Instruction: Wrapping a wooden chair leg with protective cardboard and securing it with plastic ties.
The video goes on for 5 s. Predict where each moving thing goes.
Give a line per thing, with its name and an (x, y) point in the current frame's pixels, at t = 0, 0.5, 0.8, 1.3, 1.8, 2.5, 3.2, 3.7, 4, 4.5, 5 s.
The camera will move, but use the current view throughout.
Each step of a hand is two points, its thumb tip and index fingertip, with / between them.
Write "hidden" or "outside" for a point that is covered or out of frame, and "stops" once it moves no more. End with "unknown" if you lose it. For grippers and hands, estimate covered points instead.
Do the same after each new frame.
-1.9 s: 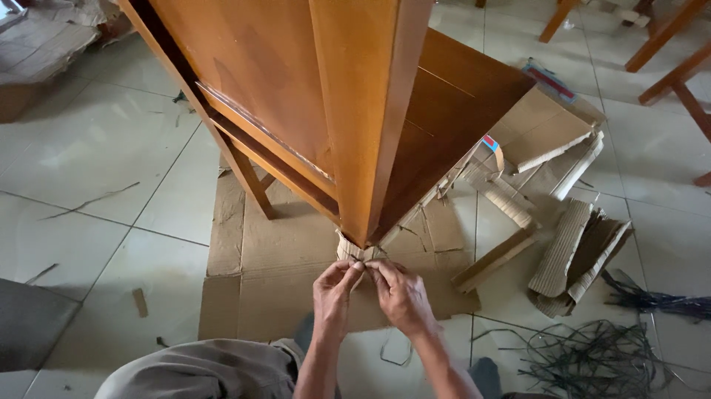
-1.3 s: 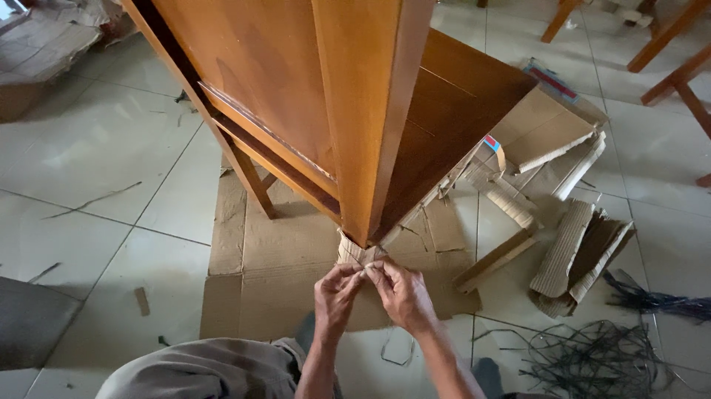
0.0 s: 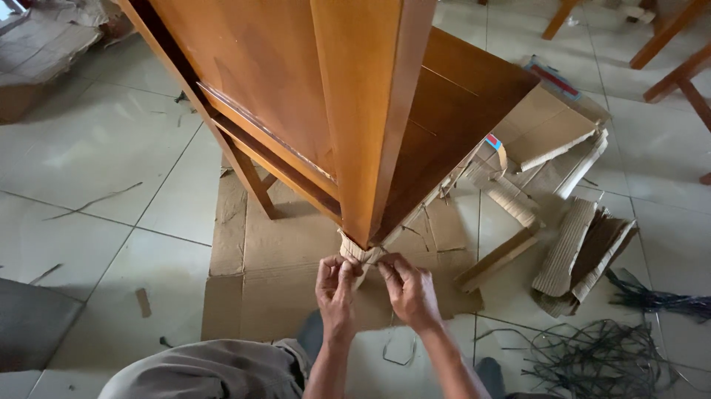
left hand: (347, 267)/(350, 265) (346, 259)/(349, 259) (346, 270)/(348, 267) (359, 279)/(359, 271) (356, 272)/(356, 263) stops
right hand: (382, 269)/(378, 264) (386, 263)/(385, 256) (380, 274)/(372, 271) (364, 278)/(361, 263) (363, 272)/(360, 263) (370, 277)/(366, 266) (372, 273)/(375, 267) (368, 274)/(369, 265) (370, 279)/(372, 271) (367, 273)/(371, 267) (367, 272)/(374, 264)

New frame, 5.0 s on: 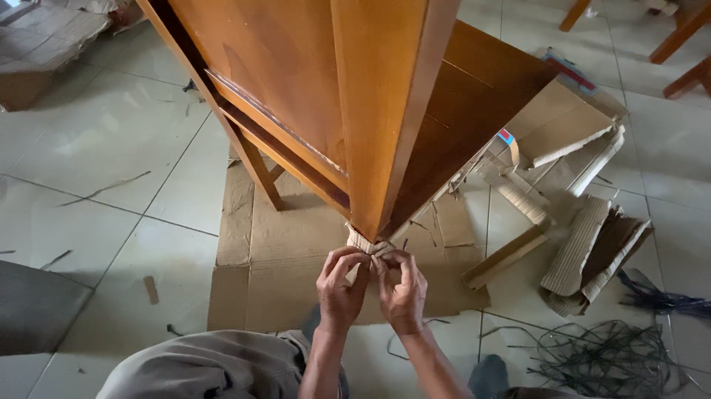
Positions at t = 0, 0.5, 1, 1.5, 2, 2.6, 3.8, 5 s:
right hand: (377, 263)/(384, 255) (376, 268)/(374, 256) (374, 268)/(373, 256) (375, 267)/(373, 260) (373, 262)/(367, 263) (376, 260)/(371, 261) (377, 266)/(383, 263) (373, 267)/(375, 260)

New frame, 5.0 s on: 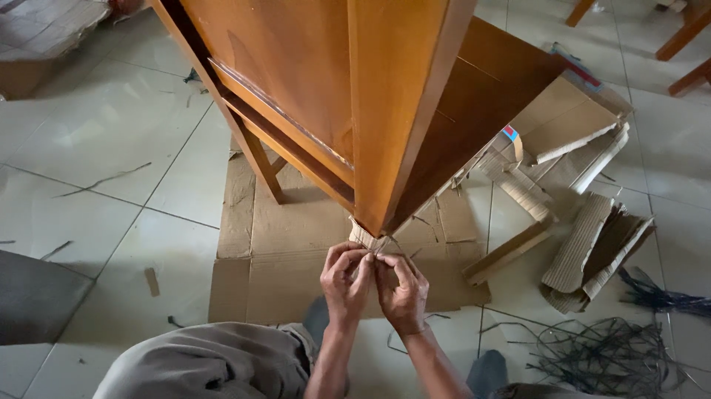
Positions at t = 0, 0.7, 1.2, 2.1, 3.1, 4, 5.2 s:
left hand: (370, 259)/(368, 256) (368, 259)/(366, 258) (368, 260)/(366, 258) (367, 263)/(368, 256) (358, 253)/(361, 252) (365, 255)/(364, 249) (367, 272)/(339, 252)
right hand: (377, 265)/(379, 258) (373, 265)/(381, 263) (375, 265)/(376, 257) (376, 264)/(375, 256) (385, 257)/(388, 258) (389, 276)/(388, 270) (408, 295)/(407, 290)

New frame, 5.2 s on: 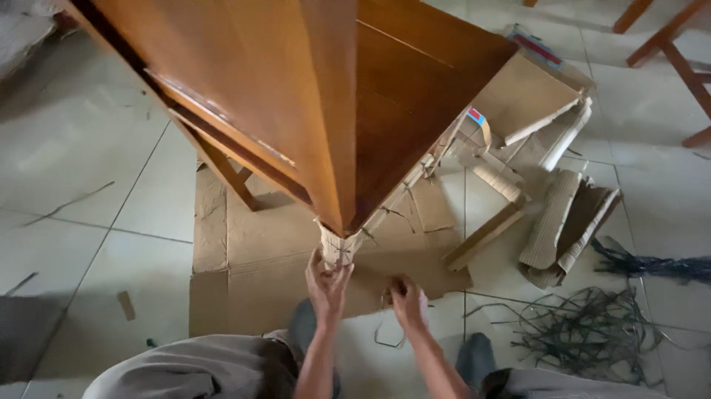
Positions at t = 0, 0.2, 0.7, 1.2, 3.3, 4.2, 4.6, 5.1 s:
black plastic tie: hidden hidden hidden hidden (430, 296) (405, 293) (381, 273) (374, 240)
left hand: (349, 268)/(319, 251) (356, 283)/(331, 278) (423, 315)/(420, 309) (444, 335)/(441, 331) (418, 287)/(419, 291) (401, 301)/(404, 301) (371, 301)/(367, 295) (362, 256)/(331, 234)
right hand: (392, 286)/(391, 281) (413, 284)/(412, 283) (469, 305)/(473, 302) (483, 334)/(497, 326) (425, 308)/(421, 296) (419, 276)/(408, 282) (388, 270)/(382, 274) (381, 255)/(382, 252)

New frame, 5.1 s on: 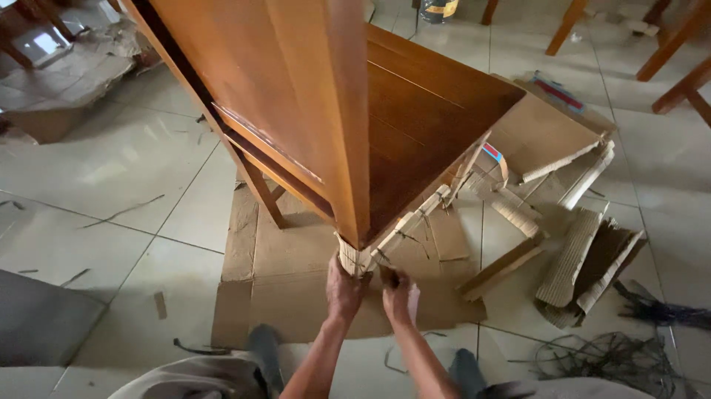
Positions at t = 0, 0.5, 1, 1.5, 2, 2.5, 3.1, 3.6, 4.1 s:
black plastic tie: (382, 262) (363, 277) (348, 275) (328, 250) (339, 282) (350, 280) (354, 285) (351, 288) (358, 287)
left hand: (369, 275)/(341, 252) (359, 273)/(347, 248) (337, 269)/(338, 247) (335, 252)/(338, 253) (330, 276)/(333, 276) (342, 281)/(345, 279) (348, 286)/(348, 288) stops
right hand: (388, 277)/(389, 273) (351, 282)/(354, 264) (349, 280)/(346, 262) (344, 281)/(349, 260) (351, 285)/(361, 268) (358, 283)/(361, 273) (354, 293)/(354, 289) (346, 302)/(351, 300) (373, 296)/(367, 288)

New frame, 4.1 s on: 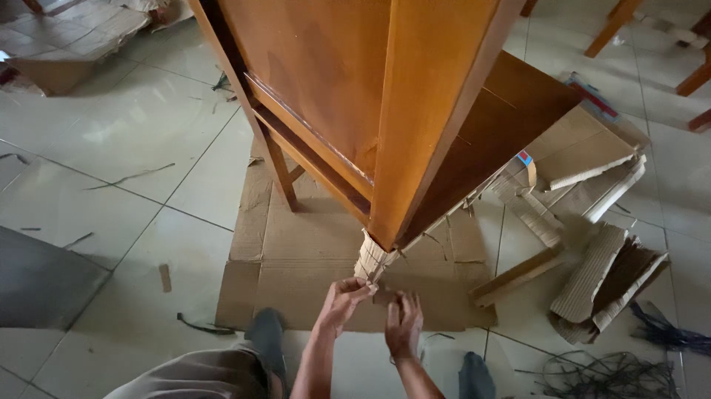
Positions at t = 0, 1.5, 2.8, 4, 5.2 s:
black plastic tie: (378, 289) (375, 282) (378, 268) (372, 281) (368, 273)
left hand: (372, 289)/(370, 290) (369, 287)/(368, 288) (359, 276)/(360, 277) (371, 289)/(374, 289) (350, 273)/(353, 270)
right hand: (393, 301)/(387, 291) (390, 284)/(380, 288) (405, 269)/(398, 277) (377, 302)/(375, 295) (375, 284)/(369, 283)

